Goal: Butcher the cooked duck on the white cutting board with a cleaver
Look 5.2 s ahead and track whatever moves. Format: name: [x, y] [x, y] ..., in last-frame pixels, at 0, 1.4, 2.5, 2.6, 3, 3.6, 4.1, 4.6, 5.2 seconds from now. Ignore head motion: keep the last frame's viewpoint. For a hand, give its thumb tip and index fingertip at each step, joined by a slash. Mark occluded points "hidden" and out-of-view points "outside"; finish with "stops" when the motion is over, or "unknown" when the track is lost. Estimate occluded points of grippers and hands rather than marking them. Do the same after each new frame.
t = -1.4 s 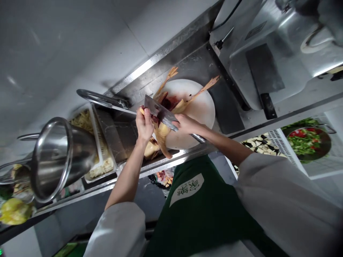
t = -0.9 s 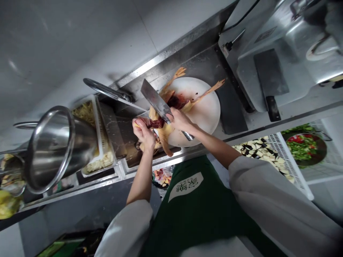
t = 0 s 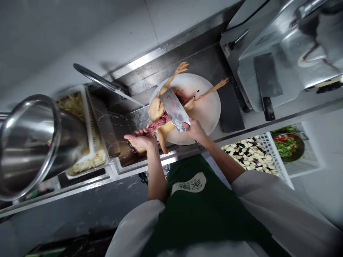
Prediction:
steel cleaver: [175, 111] [188, 106] [174, 120] [168, 115] [171, 115] [175, 131] [175, 111] [176, 97] [171, 113]
split-open yellow duck: [166, 116] [168, 109] [173, 109] [169, 108] [168, 108] [168, 110] [167, 111] stops
left hand: [121, 135]/[136, 135] [163, 119]/[157, 115] [171, 124]/[168, 120] [171, 124]/[168, 119] [170, 126]/[167, 120] [168, 128]/[165, 124] [168, 128]/[165, 124] [168, 129]/[166, 124] [167, 131]/[166, 126]
right hand: [183, 124]/[184, 122] [191, 125]/[190, 124] [177, 140]/[178, 132] [176, 138]/[177, 131] [176, 135]/[178, 132] [177, 151]/[180, 147] [174, 133]/[177, 131] [170, 130]/[175, 126] [172, 135]/[176, 132]

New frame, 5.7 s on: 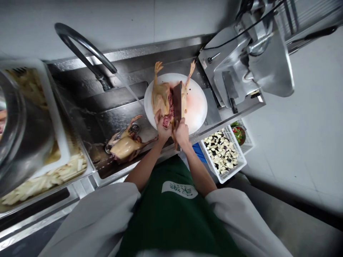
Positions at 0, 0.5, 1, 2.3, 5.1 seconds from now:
steel cleaver: [177, 104] [177, 111] [194, 109] [197, 102] [197, 97]
split-open yellow duck: [168, 103] [169, 106] [173, 106] [177, 108] [171, 112]
left hand: [170, 123]/[169, 116] [172, 126]/[168, 120] [171, 124]/[167, 124] [175, 122]/[176, 125] [175, 119]/[175, 119]
right hand: [177, 126]/[178, 125] [178, 126]/[178, 126] [198, 124]/[197, 124] [200, 116]/[199, 111] [186, 112]/[187, 101]

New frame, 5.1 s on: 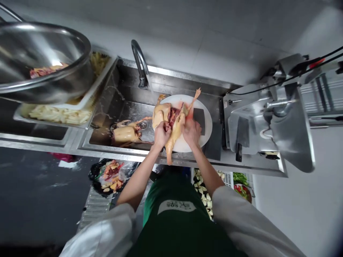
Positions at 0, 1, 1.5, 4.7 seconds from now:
steel cleaver: [199, 121] [202, 129] [179, 114] [205, 126]
split-open yellow duck: [170, 120] [174, 122] [170, 122] [174, 128]
left hand: [170, 127]/[170, 127] [169, 122]/[166, 125] [171, 134]/[170, 137] [167, 128]/[164, 126]
right hand: [183, 128]/[190, 120] [205, 144]/[203, 143] [183, 128]/[182, 132] [205, 140]/[204, 138]

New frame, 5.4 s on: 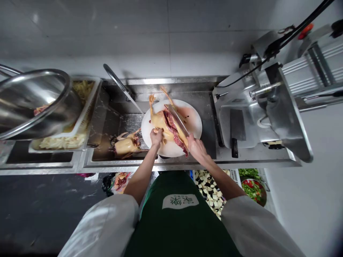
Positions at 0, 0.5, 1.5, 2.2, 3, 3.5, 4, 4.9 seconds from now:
steel cleaver: [179, 123] [176, 123] [172, 132] [170, 126] [184, 128] [192, 130] [197, 131] [198, 131]
left hand: [161, 129]/[158, 131] [165, 128]/[162, 128] [158, 128]/[159, 130] [168, 127]/[164, 127] [165, 127]/[164, 127] [168, 126]/[164, 125] [180, 135]/[179, 132] [171, 131]/[171, 132]
right hand: [188, 140]/[189, 138] [186, 142]/[186, 140] [183, 150]/[182, 144] [178, 143]/[176, 140] unknown

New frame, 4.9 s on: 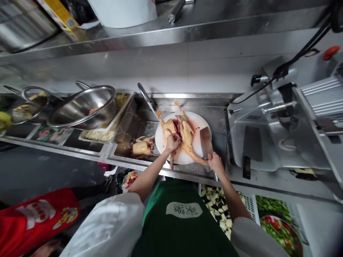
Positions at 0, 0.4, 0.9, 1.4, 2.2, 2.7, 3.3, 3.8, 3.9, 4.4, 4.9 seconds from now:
steel cleaver: [206, 143] [205, 141] [182, 135] [180, 130] [185, 135] [181, 136] [185, 130] [184, 138] [183, 138] [184, 138] [181, 140]
left hand: [179, 139]/[179, 139] [183, 144]/[181, 146] [181, 147]/[179, 149] [181, 147]/[180, 151] [181, 149]/[180, 152] [180, 149]/[177, 152] [178, 151]/[174, 155] unknown
right hand: [209, 155]/[208, 157] [208, 153]/[208, 154] [189, 147]/[191, 148] [187, 145]/[189, 146] [189, 149]/[190, 149] [187, 150]/[188, 149] [188, 150]/[189, 150] [186, 153]/[188, 154] stops

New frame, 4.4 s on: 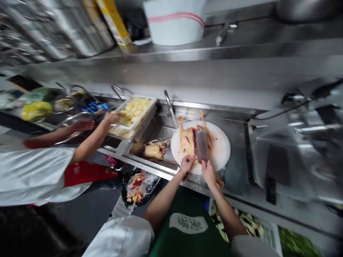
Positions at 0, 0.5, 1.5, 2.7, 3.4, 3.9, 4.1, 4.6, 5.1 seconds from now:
steel cleaver: [202, 146] [198, 148] [204, 170] [201, 167] [200, 173] [212, 161] [198, 175] [203, 166] [199, 156]
left hand: [196, 156]/[192, 161] [196, 158]/[192, 162] [193, 158]/[192, 161] [190, 163]/[188, 166] [188, 165]/[188, 167] [187, 165]/[186, 167] stops
right hand: [203, 162]/[203, 164] [203, 164]/[204, 164] [212, 190]/[213, 191] [207, 186]/[207, 188] [206, 190]/[207, 190] [205, 188]/[208, 188] [202, 190]/[204, 188] [202, 190]/[206, 189] [199, 169]/[200, 169]

